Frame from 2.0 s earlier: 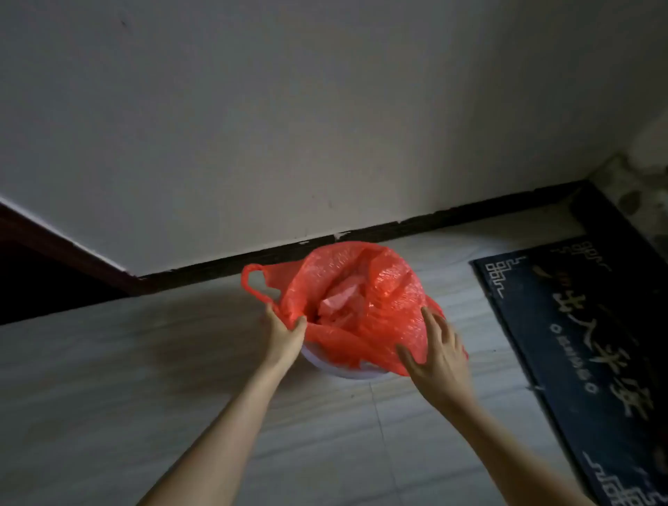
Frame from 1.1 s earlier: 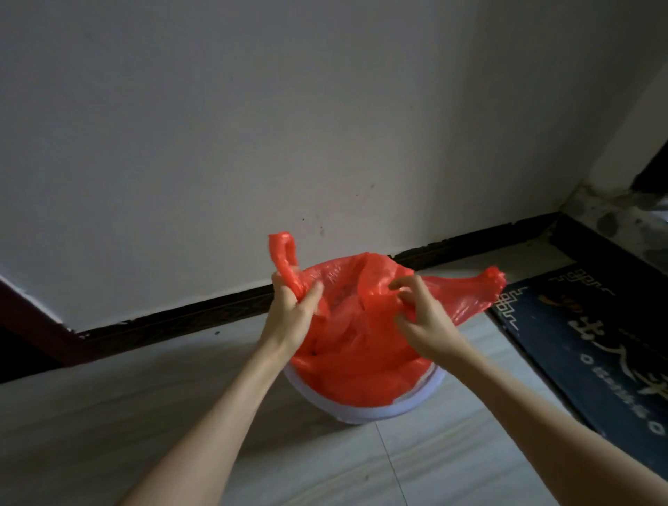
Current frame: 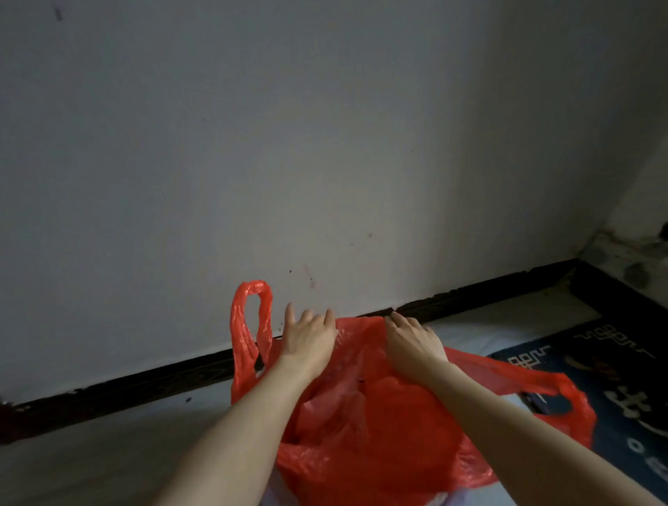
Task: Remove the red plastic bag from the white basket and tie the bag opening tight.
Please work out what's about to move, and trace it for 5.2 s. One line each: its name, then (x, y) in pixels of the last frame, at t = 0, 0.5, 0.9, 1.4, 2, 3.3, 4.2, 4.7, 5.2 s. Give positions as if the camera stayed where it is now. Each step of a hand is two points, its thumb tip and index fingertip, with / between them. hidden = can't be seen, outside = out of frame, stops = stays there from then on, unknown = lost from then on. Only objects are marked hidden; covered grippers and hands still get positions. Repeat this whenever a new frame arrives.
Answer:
red plastic bag: (371, 417) (365, 436) (361, 449) (351, 462) (354, 486) (374, 465) (386, 436) (386, 424) (369, 430)
white perforated plastic basket: (365, 459) (365, 459) (365, 459) (365, 459) (365, 459) (392, 466) (378, 446) (376, 439) (349, 446)
left hand: (330, 322)/(326, 302) (316, 333)/(325, 331) (323, 389)/(320, 365) (254, 465)/(275, 422) (323, 495)/(337, 461) outside/(298, 400) (303, 499)/(322, 494) outside (291, 505)/(303, 504)
right hand: (390, 335)/(388, 317) (388, 338)/(385, 336) (365, 383)/(368, 342) (401, 469)/(380, 392) (352, 499)/(337, 406) (401, 410)/(378, 400) (427, 412)/(405, 398) (444, 401)/(417, 379) (439, 452)/(428, 433)

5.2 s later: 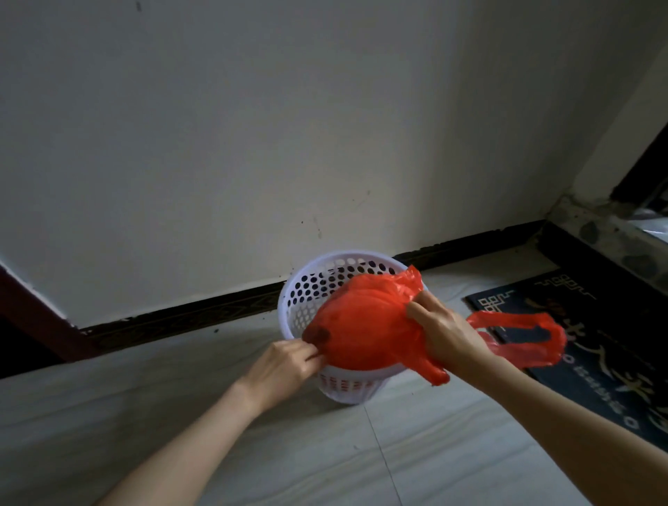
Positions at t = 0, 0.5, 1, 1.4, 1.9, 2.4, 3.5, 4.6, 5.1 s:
red plastic bag: (367, 323) (379, 333) (410, 331) (404, 321) (402, 325) (396, 335) (429, 368) (442, 372) (431, 385)
white perforated plastic basket: (355, 328) (367, 338) (405, 338) (396, 329) (378, 340) (383, 340) (411, 381) (424, 386) (417, 383)
left hand: (315, 367)/(322, 371) (312, 338)/(294, 296) (340, 298)/(326, 276) (317, 297)/(315, 276) (296, 310)/(294, 293) (317, 324)/(308, 289) (336, 316)/(330, 322) (345, 320)/(338, 324) (333, 334)/(347, 327)
right hand: (416, 335)/(409, 322) (436, 330)/(434, 327) (468, 293)/(447, 281) (461, 298)/(436, 283) (477, 309)/(463, 297) (437, 341)/(401, 305) (404, 337)/(395, 341) (438, 353)/(428, 345) (480, 353)/(444, 335)

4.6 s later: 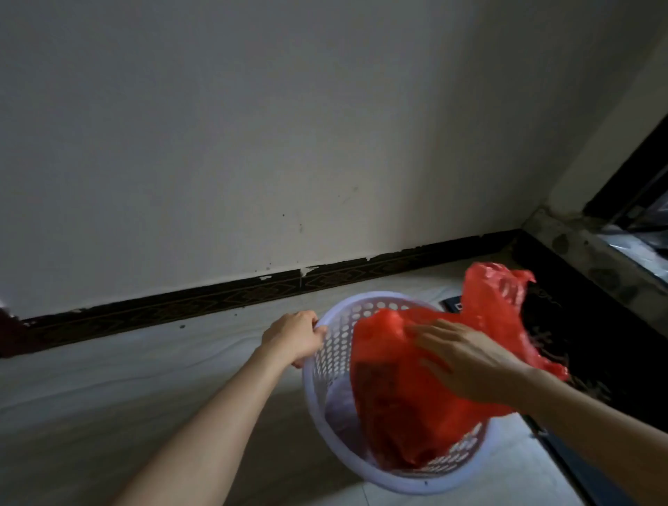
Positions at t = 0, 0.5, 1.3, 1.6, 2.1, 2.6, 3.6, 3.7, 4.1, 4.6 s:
red plastic bag: (423, 381) (410, 394) (203, 249) (160, 431) (217, 408) (199, 397) (155, 435) (163, 433) (169, 439) (171, 463)
white perforated plastic basket: (402, 393) (393, 389) (395, 374) stops
left hand: (323, 322)/(317, 326) (311, 337)/(326, 330) (163, 278)/(125, 204) (186, 414)/(150, 352) (170, 400)/(174, 370) (118, 370)/(129, 354) (79, 380)/(108, 384) (132, 418)/(107, 392) (114, 413)/(111, 404) (119, 407)/(130, 397)
right hand: (421, 361)/(410, 352) (461, 362)/(426, 342) (263, 234)/(230, 173) (195, 374)/(170, 332) (222, 389)/(235, 317) (217, 354)/(256, 302) (169, 415)/(178, 366) (182, 408)/(174, 393) (194, 365)/(191, 359) (190, 384)/(187, 376)

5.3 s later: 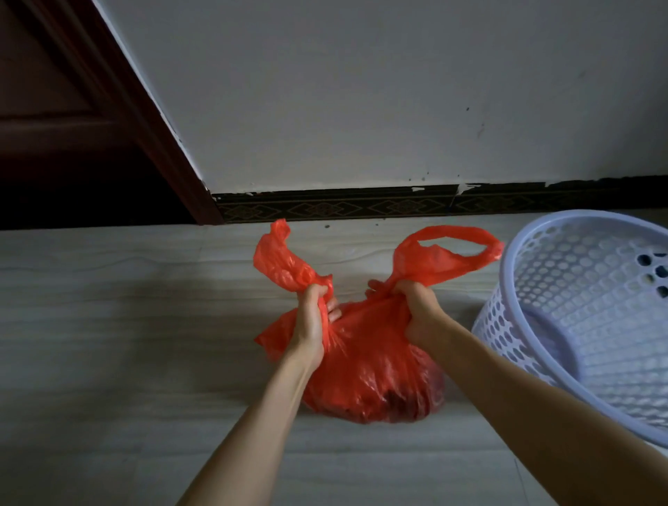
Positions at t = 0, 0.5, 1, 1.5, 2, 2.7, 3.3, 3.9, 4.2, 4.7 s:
red plastic bag: (365, 360) (369, 368) (371, 375) (374, 370) (372, 370) (372, 366) (361, 359) (364, 353) (356, 360) (362, 366)
left hand: (323, 287)/(324, 289) (341, 307)/(345, 321) (377, 338)/(359, 284) (314, 287)/(330, 303) (368, 285)/(373, 303) (337, 289)/(354, 315) (327, 274)/(344, 282) (349, 323)/(352, 312) (338, 314)/(332, 306) (352, 317)/(336, 301)
right hand: (389, 298)/(376, 288) (376, 295)/(369, 271) (375, 300)/(376, 317) (361, 310)/(365, 290) (361, 300)/(372, 299) (390, 266)/(382, 265) (369, 351)/(349, 336) (387, 297)/(372, 305) (374, 330)/(356, 323) (369, 320)/(362, 306)

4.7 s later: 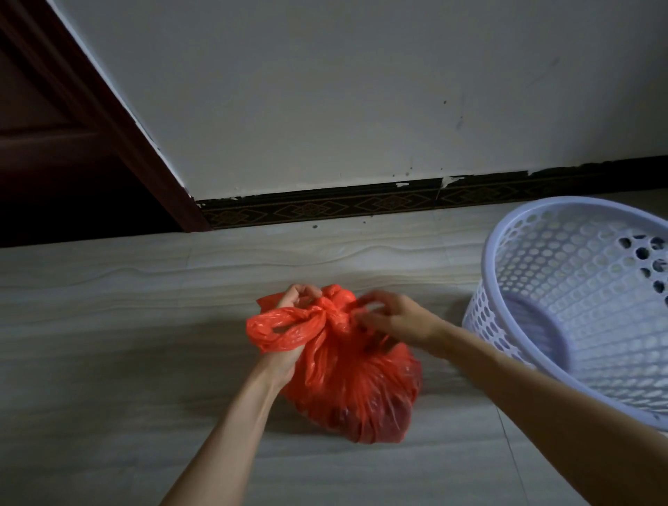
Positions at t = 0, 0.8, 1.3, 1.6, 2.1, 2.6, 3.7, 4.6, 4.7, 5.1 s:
red plastic bag: (350, 365) (353, 358) (326, 347) (322, 350) (340, 341) (347, 337) (345, 353) (349, 372) (351, 376) (351, 391)
left hand: (337, 317)/(321, 302) (278, 296)/(292, 316) (210, 337)/(223, 341) (205, 319)/(237, 328) (293, 321)/(290, 313) (305, 289)/(302, 284) (318, 283)/(312, 280) (354, 312)/(327, 311) (344, 311)/(331, 319) (329, 321)/(327, 337)
right hand: (355, 319)/(349, 305) (387, 293)/(368, 275) (413, 309)/(403, 297) (404, 307)/(388, 297) (382, 285)/(380, 290) (380, 284)/(380, 262) (369, 288)/(358, 303) (360, 270)/(359, 264) (368, 280)/(356, 250) (359, 309)/(349, 304)

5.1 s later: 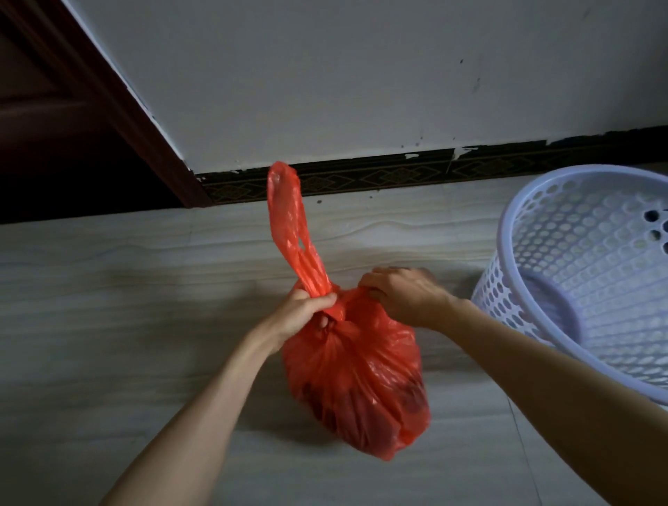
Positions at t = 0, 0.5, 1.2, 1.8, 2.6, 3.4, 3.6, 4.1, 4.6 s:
red plastic bag: (357, 367) (362, 297) (360, 337) (347, 342) (341, 334) (336, 349) (334, 356) (340, 357) (348, 347)
left hand: (335, 298)/(333, 313) (327, 291)/(344, 285) (336, 312)/(343, 308) (340, 305)/(343, 290) (317, 288)/(321, 271) (337, 317)/(332, 293) (336, 307)/(314, 282) (336, 315)/(324, 297) (344, 330)/(328, 318)
right hand: (366, 285)/(355, 280) (357, 316)/(345, 313) (377, 307)/(360, 296) (337, 321)/(347, 291) (353, 321)/(350, 307) (354, 315)/(341, 298) (356, 319)/(349, 319) (347, 322)/(340, 304) (364, 312)/(358, 305)

